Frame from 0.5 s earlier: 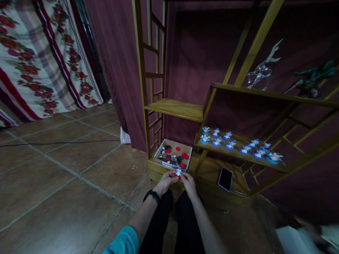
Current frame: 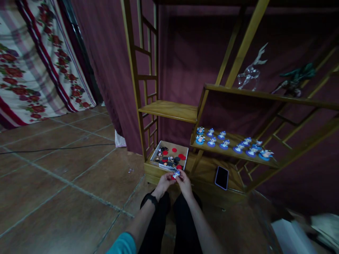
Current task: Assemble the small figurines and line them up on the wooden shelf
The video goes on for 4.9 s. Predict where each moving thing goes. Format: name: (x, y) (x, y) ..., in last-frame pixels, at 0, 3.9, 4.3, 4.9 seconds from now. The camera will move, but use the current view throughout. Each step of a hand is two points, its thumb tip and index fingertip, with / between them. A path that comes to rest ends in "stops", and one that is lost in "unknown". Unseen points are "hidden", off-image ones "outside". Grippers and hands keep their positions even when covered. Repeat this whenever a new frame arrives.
blue and white figurine on a red base: (176, 174) (234, 137) stops
left hand: (178, 181)/(177, 175) (165, 187)/(172, 184) (168, 185)/(173, 183) (156, 166)/(154, 166)
right hand: (177, 177)/(178, 170) (237, 137)/(233, 132) (247, 141)/(243, 136) (180, 165)/(177, 164)

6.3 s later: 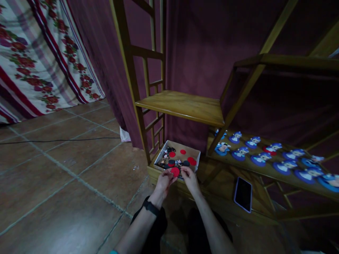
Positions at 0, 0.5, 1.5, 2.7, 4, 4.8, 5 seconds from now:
red round base: (175, 171) (166, 174) (159, 160) stops
left hand: (174, 175)/(174, 169) (168, 174)/(165, 173) (159, 161)/(158, 159) stops

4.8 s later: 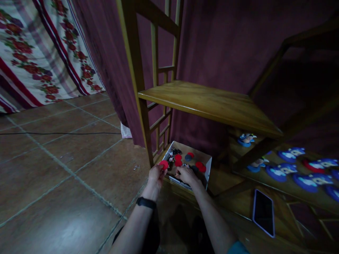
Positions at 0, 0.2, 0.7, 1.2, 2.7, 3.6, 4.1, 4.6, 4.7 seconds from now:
red round base: (164, 165) (165, 165) (179, 168) (191, 170) hidden hidden hidden hidden hidden
small black-haired figurine: hidden hidden hidden hidden hidden (176, 156) (181, 165) (191, 164) (191, 163)
right hand: (177, 177)/(176, 174) (185, 171)/(185, 169) (200, 171)/(198, 169) (199, 167)/(199, 165) (188, 166)/(186, 167) (173, 160)/(173, 160) (179, 167)/(181, 166) (190, 166)/(190, 165) (190, 165)/(190, 164)

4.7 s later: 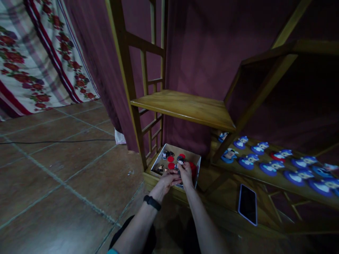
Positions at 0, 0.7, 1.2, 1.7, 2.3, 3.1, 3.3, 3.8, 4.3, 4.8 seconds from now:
small black-haired figurine: (181, 162) (182, 164) (180, 164) (178, 164) (178, 165) (178, 167) (177, 167) (177, 169) (174, 163) (175, 161)
left hand: (180, 176)/(178, 173) (173, 167)/(171, 165) (174, 166)/(172, 164) (175, 166)/(173, 164) (175, 167)/(173, 165) (175, 167)/(173, 165) (174, 167)/(173, 166) (174, 170)/(173, 169) (173, 169)/(172, 166) (175, 167)/(174, 165)
right hand: (179, 164)/(180, 163) (180, 164)/(181, 161) (178, 165)/(178, 160) (178, 166)/(176, 161) (178, 167)/(176, 163) (178, 169)/(175, 165) (177, 168)/(174, 165) (177, 170)/(174, 168) (179, 169)/(178, 164) (176, 165)/(176, 165)

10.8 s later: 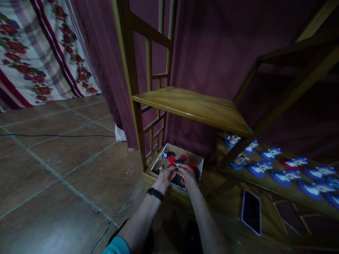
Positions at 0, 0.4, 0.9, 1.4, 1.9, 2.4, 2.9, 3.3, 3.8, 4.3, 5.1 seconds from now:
small black-haired figurine: (177, 163) (178, 164) (177, 164) (176, 164) (176, 172) (180, 199) (184, 206) (182, 202) (179, 204) stops
black round base: hidden hidden hidden (176, 170) (176, 179) (179, 213) (179, 212) (178, 212) (178, 212) hidden hidden
left hand: (177, 167)/(174, 168) (176, 169)/(173, 169) (175, 169)/(173, 168) (174, 168)/(173, 168) (175, 177)/(174, 175) (177, 209)/(176, 204) (180, 214)/(178, 207) (178, 211)/(176, 205) (176, 208)/(175, 202) stops
right hand: (178, 168)/(179, 166) (178, 169)/(179, 167) (178, 168)/(178, 167) (179, 168)/(179, 166) (180, 177)/(179, 175) (186, 213)/(184, 202) (182, 218)/(183, 212) (181, 215)/(182, 208) (181, 214)/(181, 206) (179, 212)/(179, 208) (180, 210)/(180, 205)

